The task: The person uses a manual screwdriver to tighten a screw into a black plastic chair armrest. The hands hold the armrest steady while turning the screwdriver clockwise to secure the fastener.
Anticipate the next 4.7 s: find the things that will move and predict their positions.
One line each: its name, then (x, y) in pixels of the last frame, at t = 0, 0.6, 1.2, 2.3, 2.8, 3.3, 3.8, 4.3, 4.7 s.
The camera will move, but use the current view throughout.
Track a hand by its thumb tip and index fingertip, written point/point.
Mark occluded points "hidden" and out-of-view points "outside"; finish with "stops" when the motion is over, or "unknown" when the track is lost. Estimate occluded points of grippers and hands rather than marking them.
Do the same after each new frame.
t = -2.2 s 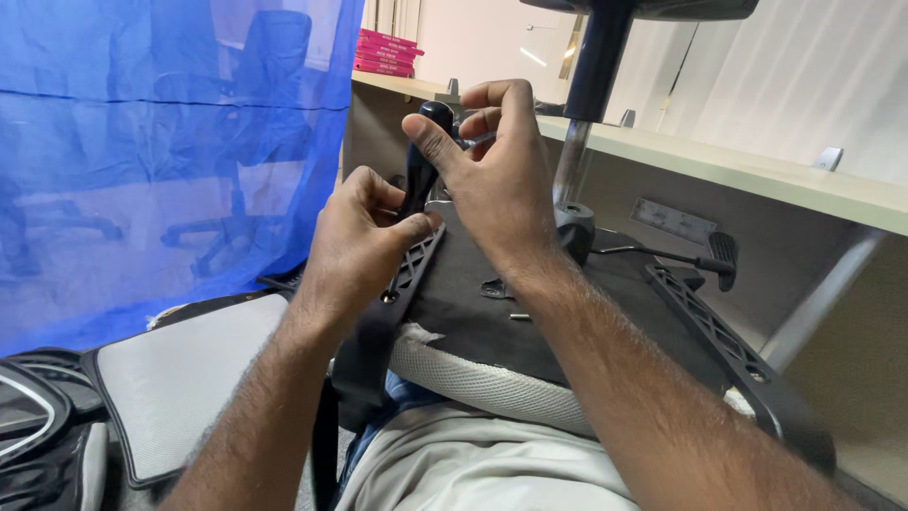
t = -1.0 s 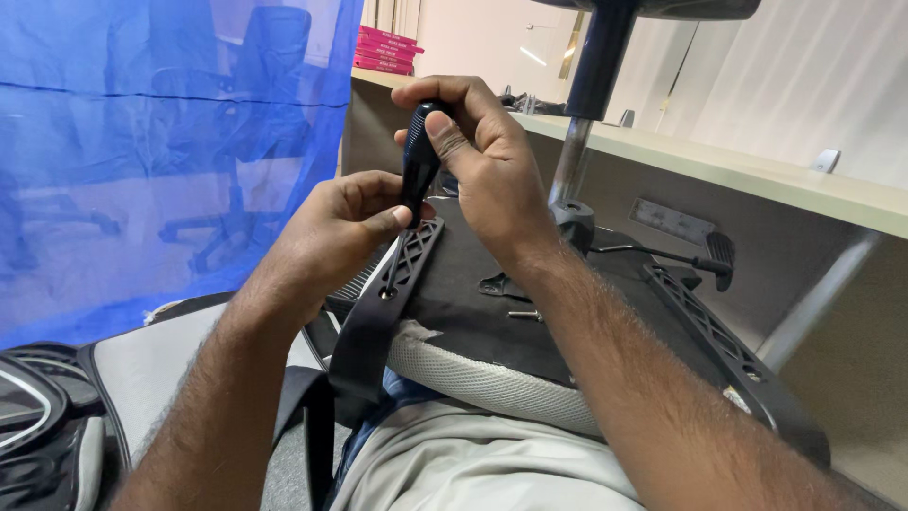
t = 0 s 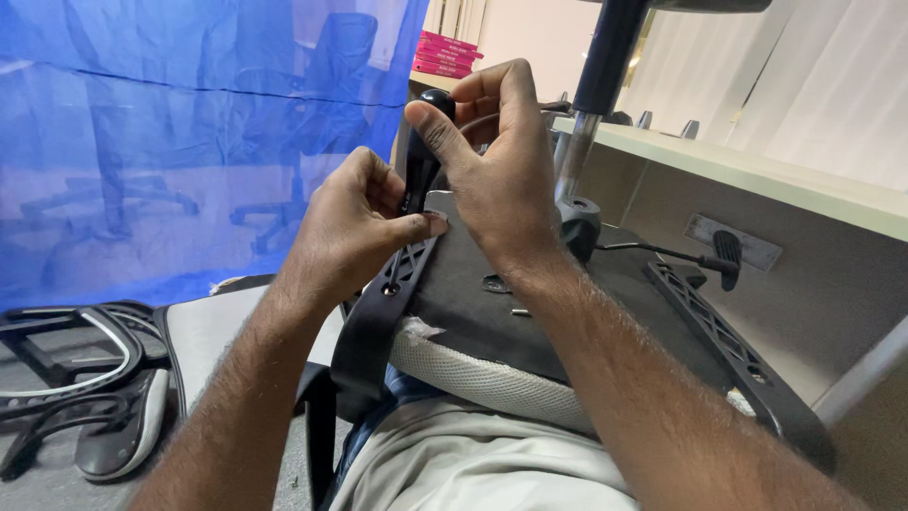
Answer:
black-handled screwdriver: (417, 179) (418, 188) (427, 186) (429, 195) (425, 197) (432, 198) (427, 202) (434, 200) (425, 192)
left hand: (438, 225)/(396, 203) (413, 205)/(430, 178) (435, 217)/(421, 197) (426, 216)/(442, 180) (428, 230)/(420, 193) (435, 231)/(424, 201) (449, 232)/(420, 211) (416, 205)/(428, 186) (419, 207)/(444, 196)
right hand: (409, 116)/(456, 97) (438, 121)/(440, 104) (429, 127)/(447, 90) (433, 130)/(428, 102) (443, 127)/(431, 92) (410, 136)/(448, 102) (412, 133)/(445, 106) (428, 127)/(451, 107) (423, 125)/(440, 105)

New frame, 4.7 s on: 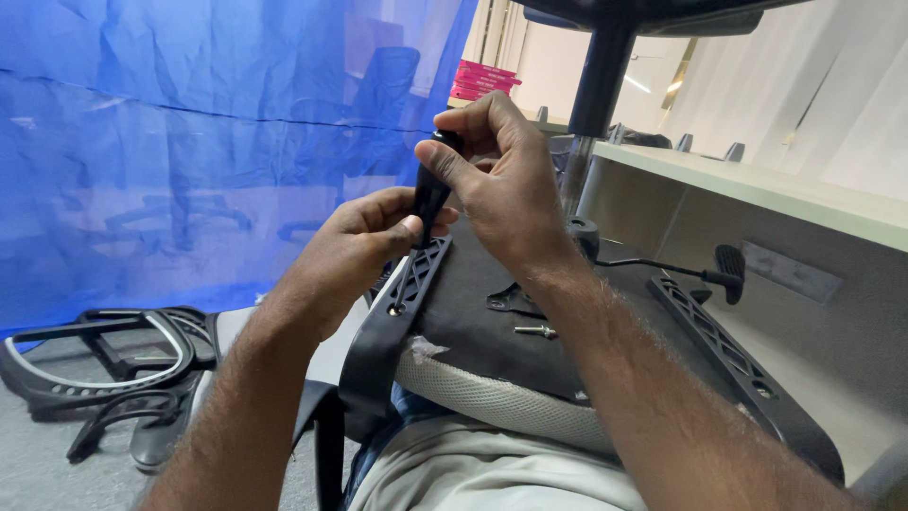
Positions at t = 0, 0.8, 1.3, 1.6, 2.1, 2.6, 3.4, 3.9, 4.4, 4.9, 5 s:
black-handled screwdriver: (427, 207) (406, 199) (405, 191) (406, 193) (413, 187) (402, 197) (421, 202) (426, 199) (427, 204) (429, 214) (428, 216)
left hand: (421, 220)/(447, 211) (419, 217)/(428, 202) (426, 217)/(409, 199) (427, 216)/(398, 198) (425, 200)/(425, 192) (406, 214)/(432, 210) (436, 230)/(423, 212) (445, 224)/(418, 211) (427, 224)/(451, 211) (452, 241)/(420, 230) (455, 244)/(416, 232)
right hand: (423, 148)/(440, 130) (417, 146)/(404, 124) (395, 138)/(411, 110) (385, 143)/(433, 121) (414, 133)/(427, 123) (414, 136)/(397, 124) (394, 143)/(437, 112) (416, 135)/(443, 114) (441, 152)/(434, 121) (424, 154)/(448, 119) (420, 161)/(454, 132)

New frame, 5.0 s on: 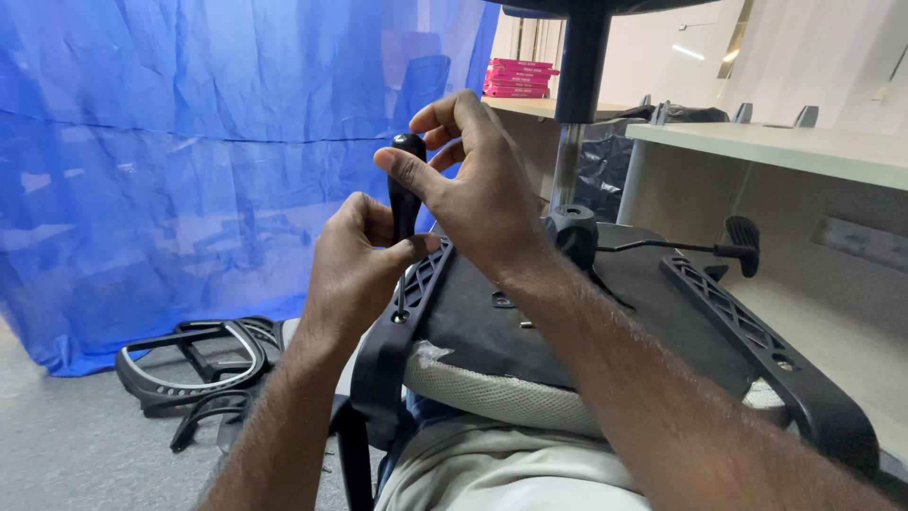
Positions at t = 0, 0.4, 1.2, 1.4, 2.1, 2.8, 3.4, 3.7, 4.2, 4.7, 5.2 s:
left hand: (437, 240)/(400, 231) (431, 231)/(410, 226) (435, 240)/(423, 228) (446, 240)/(422, 231) (436, 215)/(426, 202) (416, 220)/(420, 188) (429, 216)/(416, 199) (430, 207)/(407, 199) (442, 219)/(426, 200) (406, 226)/(429, 197) (415, 233)/(419, 211)
right hand: (383, 163)/(419, 132) (399, 156)/(415, 133) (392, 161)/(416, 123) (383, 162)/(422, 128) (387, 158)/(405, 130) (417, 148)/(393, 130) (383, 156)/(409, 121) (382, 151)/(421, 122) (388, 152)/(428, 125) (401, 158)/(398, 127) (401, 153)/(388, 120)

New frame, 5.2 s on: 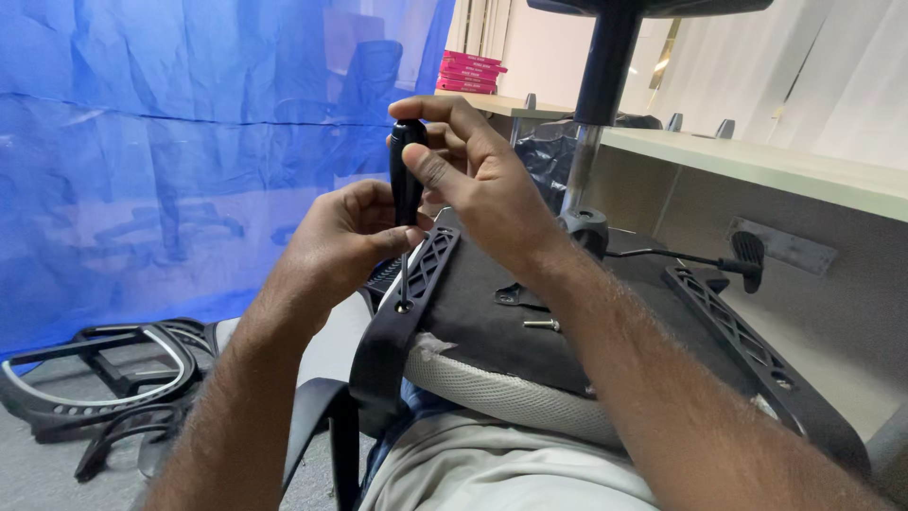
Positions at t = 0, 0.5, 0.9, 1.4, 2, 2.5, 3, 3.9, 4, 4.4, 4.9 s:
black-handled screwdriver: (406, 203) (412, 209) (424, 215) (420, 211) (418, 210) (410, 207) (415, 205) (400, 201) (398, 201) (401, 199) (426, 205)
left hand: (417, 235)/(418, 211) (441, 237)/(397, 231) (450, 243)/(406, 222) (422, 234)/(426, 221) (431, 239)/(433, 228) (441, 231)/(398, 223) (446, 232)/(394, 220) (401, 221)/(422, 193) (400, 222)/(425, 199) (414, 223)/(415, 199) (442, 239)/(422, 220)
right hand: (414, 150)/(397, 115) (392, 160)/(425, 119) (399, 158)/(445, 125) (425, 158)/(429, 129) (428, 156)/(414, 118) (402, 156)/(436, 110) (396, 152)/(437, 120) (413, 155)/(402, 120) (413, 151)/(398, 118) (394, 145)/(402, 110) (387, 142)/(443, 105)

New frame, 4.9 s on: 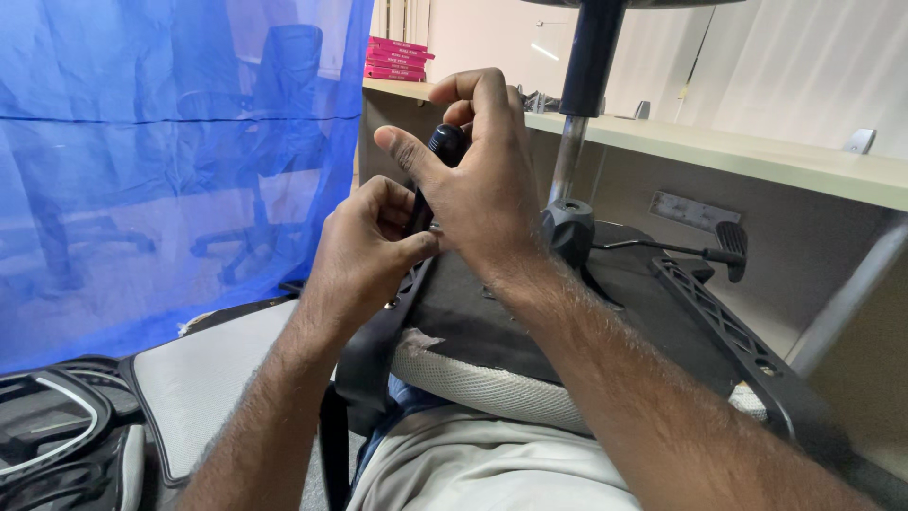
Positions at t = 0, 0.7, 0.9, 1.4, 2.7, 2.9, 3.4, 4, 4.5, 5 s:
black-handled screwdriver: (423, 207) (416, 208) (422, 206) (425, 214) (407, 207) (411, 206) (407, 204) (394, 201) (398, 197) (391, 202)
left hand: (438, 241)/(414, 222) (439, 239)/(413, 219) (422, 218)/(419, 192) (425, 228)/(415, 179) (433, 222)/(397, 206) (436, 224)/(396, 207) (432, 226)/(394, 210) (395, 217)/(418, 195) (408, 218)/(407, 200) (425, 230)/(371, 225)
right hand: (382, 142)/(439, 100) (395, 151)/(431, 123) (410, 148)/(421, 117) (441, 148)/(415, 117) (388, 149)/(428, 108) (377, 150)/(427, 115) (379, 150)/(424, 122) (406, 143)/(383, 113) (377, 143)/(399, 86) (368, 150)/(424, 102)

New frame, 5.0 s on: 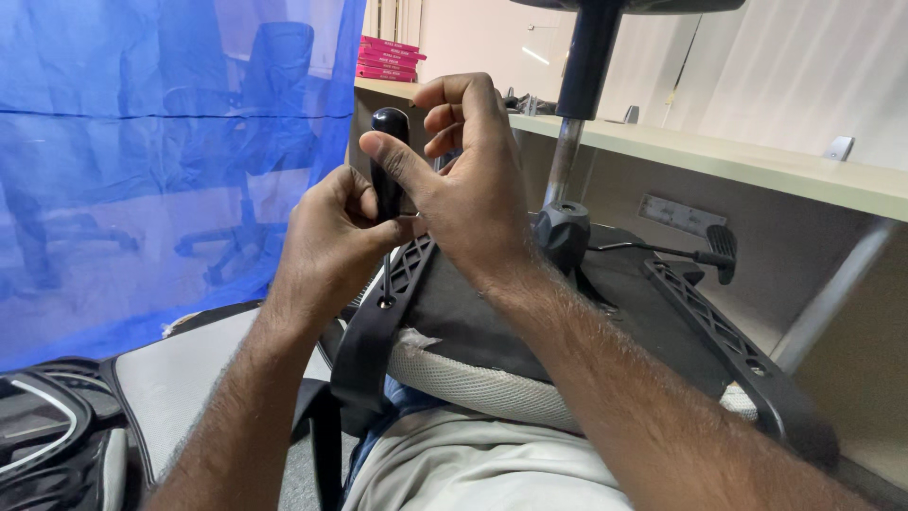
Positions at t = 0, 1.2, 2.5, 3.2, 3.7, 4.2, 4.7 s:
black-handled screwdriver: (387, 197) (412, 207) (399, 204) (409, 204) (410, 199) (398, 195) (400, 204)
left hand: (420, 227)/(367, 220) (406, 211)/(419, 187) (425, 212)/(389, 199) (422, 213)/(391, 205) (412, 208)/(410, 185) (405, 197)/(420, 188) (406, 217)/(421, 202)
right hand: (366, 146)/(421, 101) (417, 150)/(418, 127) (390, 155)/(417, 110) (374, 149)/(421, 118) (387, 151)/(417, 127) (390, 154)/(392, 127) (408, 151)/(397, 129)

